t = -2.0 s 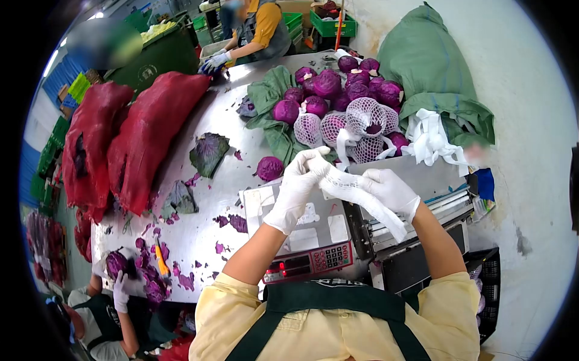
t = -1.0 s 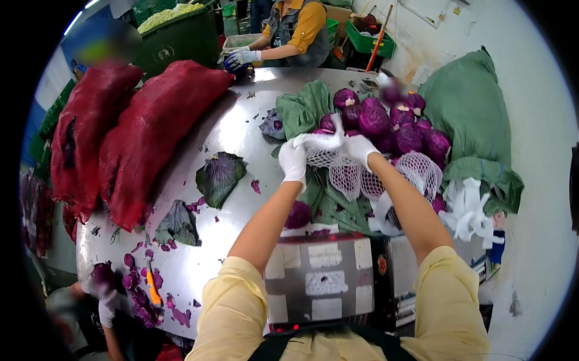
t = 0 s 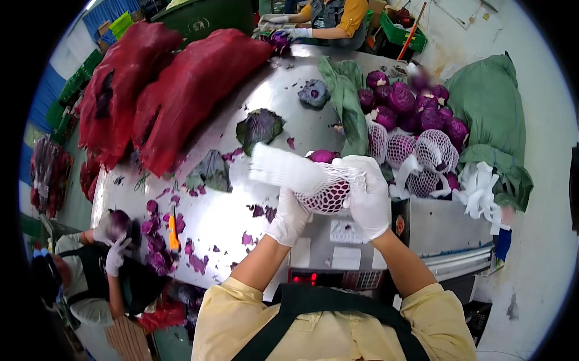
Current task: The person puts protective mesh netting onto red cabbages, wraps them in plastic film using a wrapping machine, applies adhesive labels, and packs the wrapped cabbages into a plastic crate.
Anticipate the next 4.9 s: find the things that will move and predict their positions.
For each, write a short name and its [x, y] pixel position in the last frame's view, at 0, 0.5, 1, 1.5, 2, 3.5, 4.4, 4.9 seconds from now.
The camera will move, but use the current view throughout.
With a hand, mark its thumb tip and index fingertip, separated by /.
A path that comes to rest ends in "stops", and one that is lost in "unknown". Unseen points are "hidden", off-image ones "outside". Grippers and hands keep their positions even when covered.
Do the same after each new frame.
red cabbage: [324, 180] [292, 322] [366, 326] [478, 320] [493, 292] [489, 239] stops
white foam mesh sleeve: [317, 185] [294, 313] [346, 313] [469, 316] [487, 290] [490, 240] stops
clear plastic film sheet: hidden hidden hidden hidden hidden [488, 269] [486, 270] [508, 244]
bunch of white foam sleeves: [479, 191] [479, 191] [479, 191] [479, 191] [479, 191] [512, 197] [504, 191] [504, 191]
left hand: [292, 168]/[306, 160] [270, 264]/[298, 291] [327, 294]/[354, 296] [482, 313]/[486, 297] [500, 280]/[501, 275] [498, 225]/[492, 217] [460, 278]/[469, 271] [492, 267]/[507, 230]
right hand: [354, 167]/[347, 163] [320, 345]/[305, 350] [391, 295]/[362, 292] [499, 308]/[496, 308] [514, 286]/[511, 287] [533, 222]/[528, 222] [495, 264]/[495, 262] [512, 225]/[513, 220]

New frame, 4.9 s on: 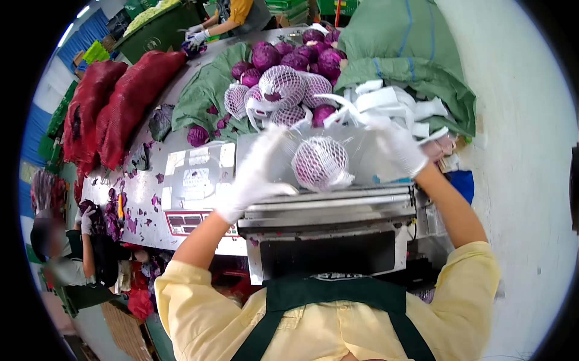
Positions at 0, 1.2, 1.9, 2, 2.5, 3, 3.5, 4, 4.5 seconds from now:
red cabbage: [320, 163] [347, 267] [337, 308] [331, 316] [410, 294] [431, 313] hidden hidden hidden
white foam mesh sleeve: [321, 165] [346, 269] [338, 308] [332, 316] [411, 295] [431, 314] hidden hidden hidden
large red cabbage in white mesh: [281, 87] [281, 87] [281, 87] [281, 87] [281, 87] [281, 87] [281, 87] [280, 90] [281, 103]
clear plastic film sheet: [326, 153] [353, 274] [345, 306] [341, 316] [427, 301] [436, 316] hidden hidden hidden
left hand: [296, 192]/[282, 128] [281, 264]/[291, 273] [340, 280]/[351, 284] [337, 273]/[350, 279] [417, 271]/[419, 280] [436, 287]/[428, 285] [274, 224]/[284, 209] [251, 69]/[253, 70] [241, 67]/[260, 67]
right hand: [374, 135]/[365, 125] [407, 261]/[401, 275] [352, 287]/[351, 279] [348, 294]/[330, 291] [445, 302]/[439, 286] [443, 315]/[442, 308] [450, 258]/[450, 247] [291, 81]/[297, 85] [314, 70]/[302, 65]

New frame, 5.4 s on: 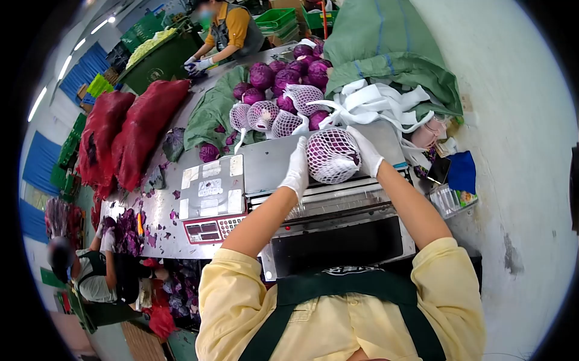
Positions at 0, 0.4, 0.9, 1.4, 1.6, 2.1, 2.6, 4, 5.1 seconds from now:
large red cabbage in white mesh: [333, 155] [335, 152] [335, 152] [329, 158] [343, 219] [348, 254] [357, 278] [454, 323] hidden
clear plastic film sheet: [333, 200] [334, 191] [340, 190] [329, 161] [340, 222] [346, 248] [352, 281] [450, 322] hidden
left hand: [303, 137]/[319, 139] [263, 201]/[280, 183] [267, 196]/[272, 194] [314, 149]/[310, 136] [317, 195]/[349, 220] [309, 275]/[307, 268] [302, 285]/[308, 289] [444, 269]/[438, 268] [265, 221]/[276, 218]
right hand: [347, 127]/[333, 133] [403, 177]/[386, 162] [404, 172]/[407, 173] [351, 182]/[341, 141] [369, 232]/[355, 201] [390, 254]/[378, 258] [396, 267]/[392, 276] [463, 329]/[465, 319] [433, 161]/[447, 159]

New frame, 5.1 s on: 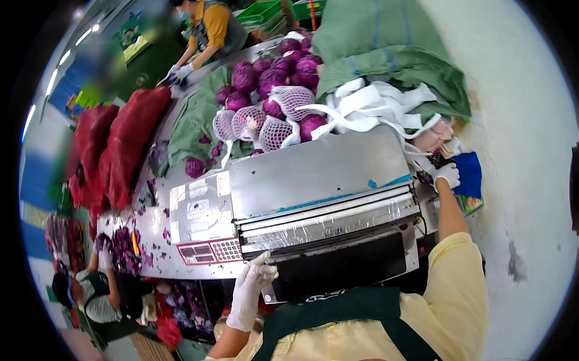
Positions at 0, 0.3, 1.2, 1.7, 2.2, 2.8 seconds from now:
red cabbage in white mesh: [249, 123] [249, 123] [248, 130] [235, 112] [280, 134] [328, 153]
left hand: [255, 266]/[267, 257] [241, 186]/[248, 182] [232, 130]/[243, 142] [226, 107]/[234, 104] [256, 113]/[277, 114] [304, 115]/[299, 114]
right hand: [439, 169]/[454, 166] [442, 178]/[457, 170] [285, 109]/[280, 99] [235, 113]/[240, 104] [287, 126]/[301, 95] [344, 146]/[343, 117]

